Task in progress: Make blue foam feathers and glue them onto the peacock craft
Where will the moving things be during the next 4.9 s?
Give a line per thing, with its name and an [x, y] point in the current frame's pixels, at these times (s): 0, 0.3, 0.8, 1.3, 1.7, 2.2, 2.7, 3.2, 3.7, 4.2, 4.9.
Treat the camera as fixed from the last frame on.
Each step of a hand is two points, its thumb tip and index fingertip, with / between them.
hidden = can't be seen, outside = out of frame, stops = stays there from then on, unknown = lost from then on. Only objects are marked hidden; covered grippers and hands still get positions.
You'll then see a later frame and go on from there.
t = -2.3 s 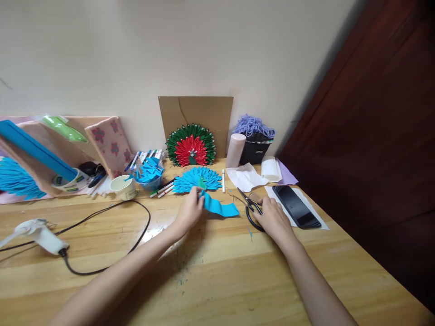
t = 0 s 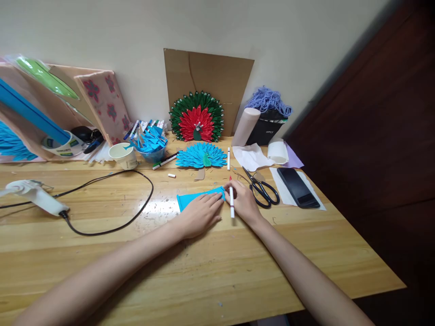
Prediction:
white marker with red tip: [232, 201] [236, 198] [244, 195] [237, 193] [236, 194] [236, 195] [237, 188] [237, 188] [241, 188] [242, 199] [230, 196]
left hand: [224, 218]/[227, 203] [220, 214]/[221, 202] [217, 218]/[225, 199] [217, 222]/[225, 200] [216, 222]/[225, 201] [215, 224]/[225, 203] [215, 226]/[226, 204] unknown
right hand: [228, 192]/[225, 191] [229, 189]/[228, 188] [227, 191]/[226, 190] [223, 193]/[222, 192] [222, 194]/[222, 194] [221, 198]/[221, 199] [223, 195]/[223, 196] [223, 191]/[222, 191] [226, 195]/[228, 197] [229, 190]/[222, 188] [215, 192]/[214, 194]

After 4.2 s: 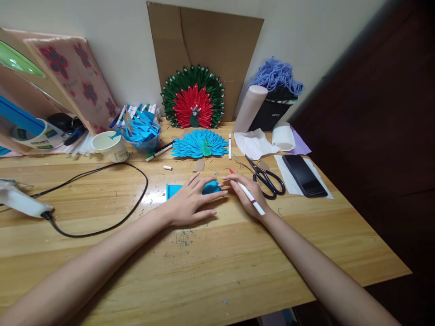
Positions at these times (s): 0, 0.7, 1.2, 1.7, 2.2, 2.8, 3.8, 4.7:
white marker with red tip: [247, 193] [233, 189] [230, 191] [230, 192] [232, 190] [232, 191] [238, 190] [240, 186]
left hand: [217, 215]/[227, 194] [208, 224]/[215, 198] [205, 212]/[209, 198] [205, 209]/[206, 197] [203, 205]/[205, 193] [202, 204]/[205, 193] [200, 205]/[208, 191] [202, 209]/[211, 193]
right hand: [232, 182]/[223, 180] [216, 185]/[215, 187] [215, 188]/[212, 189] [215, 191]/[212, 192] [215, 193]/[215, 195] [216, 188]/[215, 190] [222, 179]/[217, 183] [223, 175]/[222, 174]

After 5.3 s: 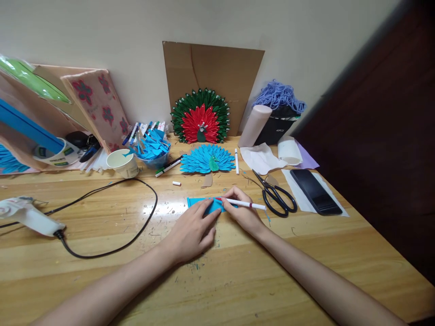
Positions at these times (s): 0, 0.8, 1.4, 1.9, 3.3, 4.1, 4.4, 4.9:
right hand: [221, 199]/[224, 201] [222, 195]/[229, 204] [222, 198]/[228, 206] [225, 194]/[232, 203] [227, 195]/[232, 203] [222, 197]/[228, 205] [222, 196]/[229, 205] [226, 194]/[235, 205]

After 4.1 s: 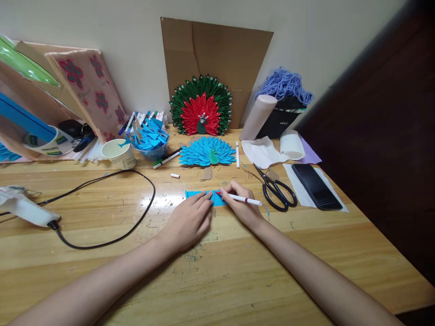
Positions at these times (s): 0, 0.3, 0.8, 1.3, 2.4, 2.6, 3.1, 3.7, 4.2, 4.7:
white marker with red tip: [239, 198] [239, 197] [243, 196] [247, 192] [244, 194] [245, 192] [247, 199] [239, 197] stops
right hand: [222, 190]/[227, 199] [222, 189]/[229, 198] [226, 187]/[234, 198] [228, 187]/[238, 198] [226, 185]/[235, 196] [228, 183]/[234, 195] [228, 189]/[228, 196] [221, 190]/[228, 197] [220, 191]/[228, 200] [219, 192]/[227, 202]

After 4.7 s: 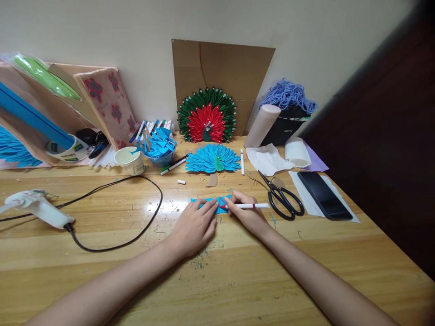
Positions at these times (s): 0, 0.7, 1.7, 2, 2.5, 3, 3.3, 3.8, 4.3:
white marker with red tip: [245, 206] [245, 208] [255, 202] [255, 203] [250, 203] [250, 201] [251, 199] stops
left hand: [217, 220]/[222, 204] [217, 220]/[222, 205] [224, 233]/[235, 218] [225, 234]/[234, 216] [224, 236]/[233, 220] [226, 242]/[234, 218] stops
right hand: [225, 199]/[233, 209] [224, 202]/[233, 214] [235, 193]/[240, 202] [234, 195]/[241, 207] [229, 200]/[239, 211] [232, 195]/[240, 207] [234, 192]/[240, 204] stops

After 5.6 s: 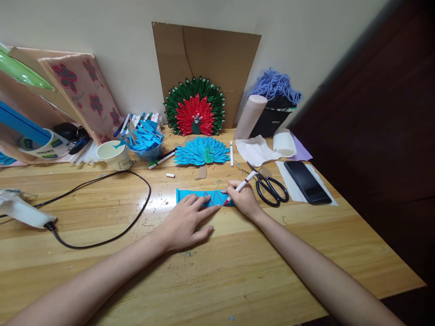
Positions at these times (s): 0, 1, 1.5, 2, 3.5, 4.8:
white marker with red tip: [241, 187] [249, 189] [253, 191] [249, 187] [252, 183] [252, 183]
left hand: [213, 229]/[221, 207] [213, 230]/[223, 210] [242, 221]/[235, 195] [242, 227]/[236, 197] [241, 229]/[238, 198] [241, 229]/[240, 199]

